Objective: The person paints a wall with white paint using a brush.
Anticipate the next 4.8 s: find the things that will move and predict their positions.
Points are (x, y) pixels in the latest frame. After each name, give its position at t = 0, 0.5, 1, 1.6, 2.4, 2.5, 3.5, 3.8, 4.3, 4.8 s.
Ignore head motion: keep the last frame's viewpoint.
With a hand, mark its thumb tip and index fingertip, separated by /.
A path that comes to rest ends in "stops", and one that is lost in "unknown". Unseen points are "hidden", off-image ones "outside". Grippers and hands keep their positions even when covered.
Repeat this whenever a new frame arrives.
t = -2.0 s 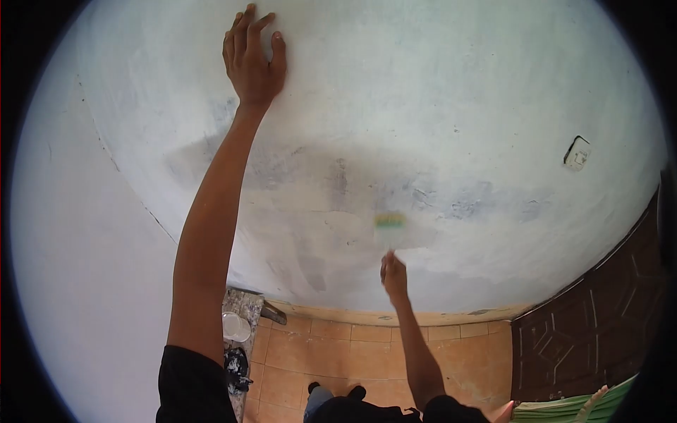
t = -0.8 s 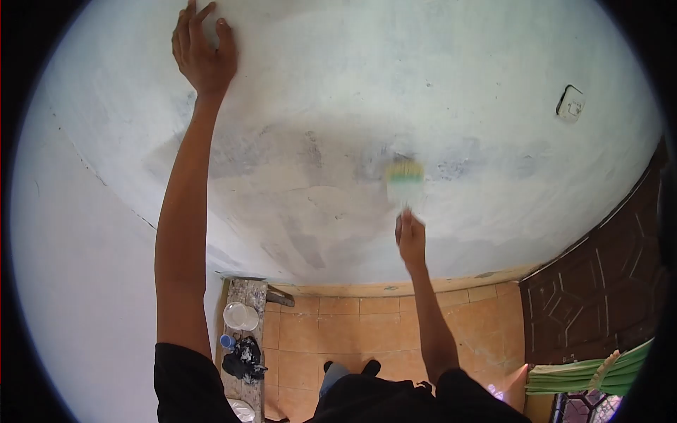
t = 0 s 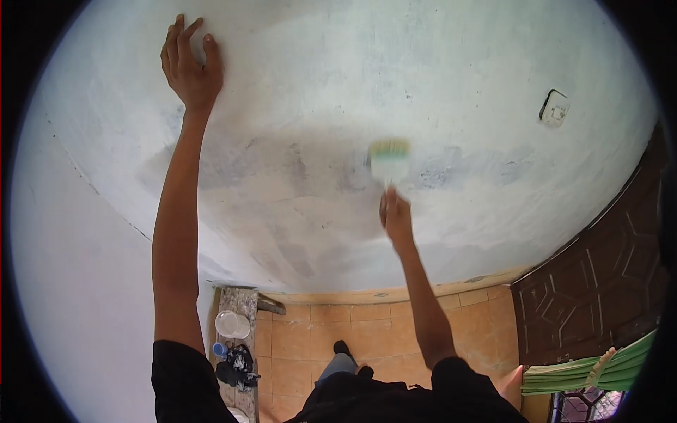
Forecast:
paintbrush with white handle and yellow-green bristles: (389, 165) (390, 151) (391, 152) (393, 173) (411, 198) (424, 174) (432, 178) (413, 211) (433, 209) (438, 205)
left hand: (212, 32)/(204, 19) (210, 34)/(201, 20) (228, 92)/(215, 76) (311, 243)/(315, 240) (358, 248)/(360, 244) (360, 250)/(363, 246) (370, 243)/(373, 240) (380, 242)/(382, 237) (392, 242)/(394, 239) (399, 245)/(401, 243)
right hand: (392, 189)/(387, 212) (394, 180)/(388, 201) (394, 181)/(387, 203) (394, 195)/(387, 217) (411, 219)/(405, 239) (421, 198)/(413, 218) (430, 203)/(425, 223) (416, 228)/(413, 246) (434, 224)/(431, 242) (440, 220)/(437, 239)

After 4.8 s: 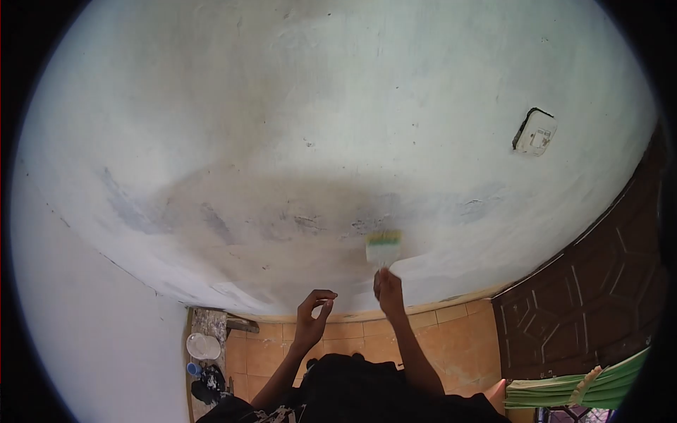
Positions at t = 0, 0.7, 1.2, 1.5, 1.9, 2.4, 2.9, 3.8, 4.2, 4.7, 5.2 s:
paintbrush with white handle and yellow-green bristles: (383, 250) (384, 258) (386, 259) (396, 244) (413, 210) (416, 202) (442, 225) (493, 224) (496, 220) (457, 229) (462, 238)
left hand: (331, 300)/(334, 296) (338, 299)/(341, 295) (336, 306)/(339, 303) (333, 299)/(336, 295) (335, 307)/(339, 304) (335, 310)/(338, 307) (352, 311)/(356, 308) (401, 297)/(404, 293) (416, 297)/(417, 293) (420, 300)/(421, 296) (422, 300)/(421, 296)
right hand: (384, 268)/(381, 286) (391, 280)/(386, 299) (388, 281)/(384, 301) (393, 265)/(387, 282) (416, 239)/(403, 263) (415, 230)/(400, 255) (438, 247)/(423, 273) (480, 246)/(470, 262) (486, 238)/(476, 253) (465, 250)/(460, 267) (465, 259)/(455, 276)

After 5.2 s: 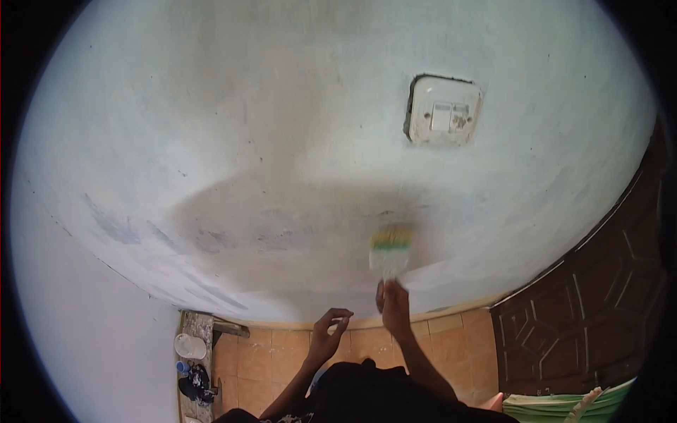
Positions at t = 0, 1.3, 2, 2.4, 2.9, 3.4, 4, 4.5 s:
paintbrush with white handle and yellow-green bristles: (390, 253) (381, 243) (369, 279) (363, 264) (363, 275) (389, 243) (387, 278) (381, 270)
left hand: (347, 318)/(349, 314) (334, 309)/(336, 305) (341, 312)/(344, 308) (333, 307)/(336, 302) (331, 311)/(334, 307) (337, 308)/(341, 304) (331, 304)/(334, 301) (323, 306)/(325, 303)
right hand: (391, 277)/(383, 296) (379, 265)/(373, 283) (374, 298)/(371, 316) (367, 282)/(369, 298) (364, 293)/(363, 308) (387, 269)/(382, 286) (390, 297)/(388, 315) (381, 288)/(379, 305)

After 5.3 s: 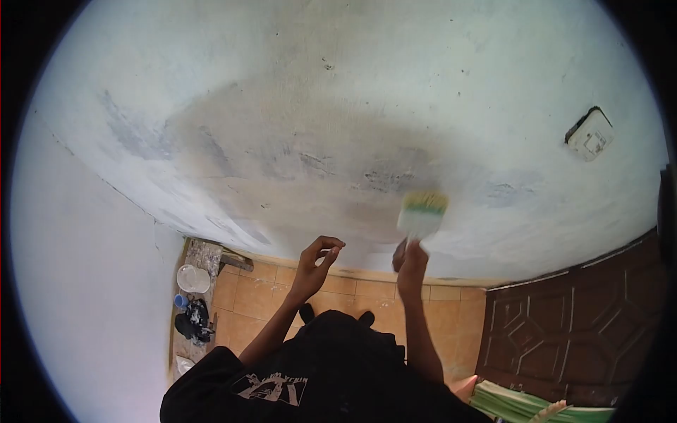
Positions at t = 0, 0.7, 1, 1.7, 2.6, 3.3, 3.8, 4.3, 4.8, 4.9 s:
paintbrush with white handle and yellow-green bristles: (421, 216) (395, 192) (375, 230) (382, 188) (344, 221) (341, 176) (329, 178) (322, 185) (317, 195) (321, 175)
left hand: (337, 248)/(341, 245) (304, 250)/(308, 248) (302, 252)/(306, 250) (291, 253)/(296, 251) (280, 244)/(283, 240) (276, 239)/(278, 234) (283, 239)/(286, 233) (280, 249)/(282, 243) (277, 257)/(280, 251) (282, 259)/(285, 253)
right hand: (415, 239)/(405, 260) (387, 218)/(378, 240) (371, 253)/(361, 272) (376, 213)/(361, 238) (337, 243)/(329, 263) (333, 203)/(322, 228) (325, 204)/(317, 228) (319, 213)/(312, 233) (312, 220)/(307, 240) (317, 207)/(311, 227)

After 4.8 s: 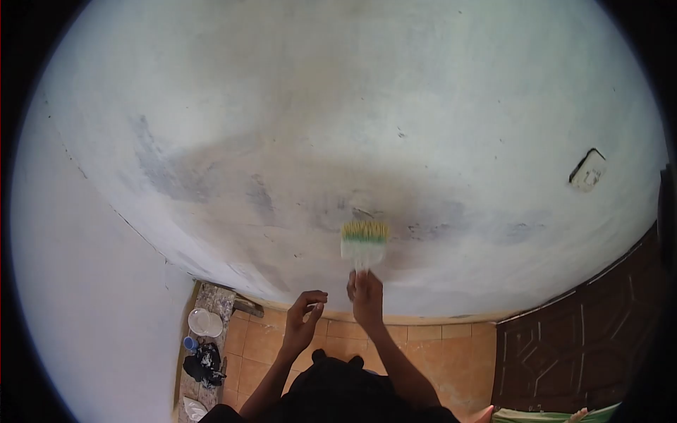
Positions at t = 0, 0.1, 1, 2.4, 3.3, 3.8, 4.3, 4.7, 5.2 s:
paintbrush with white handle and yellow-green bristles: (364, 245) (368, 227) (347, 262) (292, 236) (275, 207) (261, 219) (226, 217) (219, 262) (192, 298)
left hand: (321, 304)/(324, 298) (326, 306)/(329, 300) (284, 308)/(287, 305) (246, 291)/(250, 287) (237, 304)/(243, 301) (241, 325)/(245, 321) (210, 329)/(214, 325) (168, 321)/(172, 318) (180, 328)/(182, 327)
right hand: (362, 269)/(354, 288) (366, 257)/(358, 275) (346, 285)/(339, 306) (286, 257)/(282, 274) (270, 232)/(266, 252) (259, 247)/(258, 265) (226, 242)/(227, 259) (217, 278)/(215, 292) (190, 311)/(194, 320)

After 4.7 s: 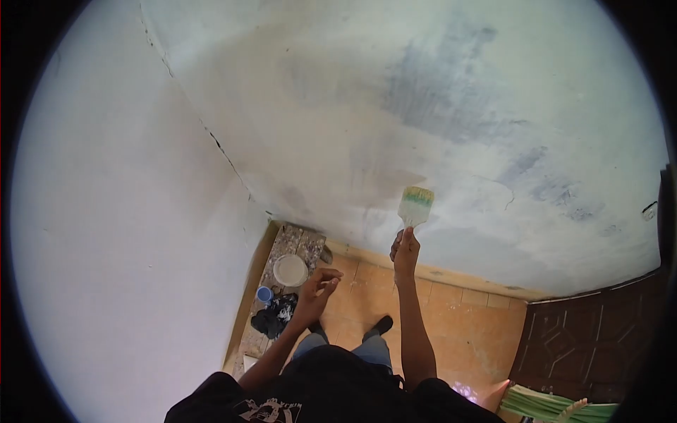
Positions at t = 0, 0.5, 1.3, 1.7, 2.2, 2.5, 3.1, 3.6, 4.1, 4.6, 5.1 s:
paintbrush with white handle and yellow-green bristles: (416, 207) (335, 246) (286, 266) (288, 267) (289, 270) (288, 268) (285, 269) (284, 267) (287, 268) (285, 265) (285, 273)
left hand: (336, 282)/(338, 277) (298, 284)/(299, 282) (274, 275)/(270, 272) stops
right hand: (412, 226)/(400, 242) (337, 263)/(335, 275) (294, 268)/(298, 261) (294, 266)/(294, 260) (292, 269)/(294, 264) stops

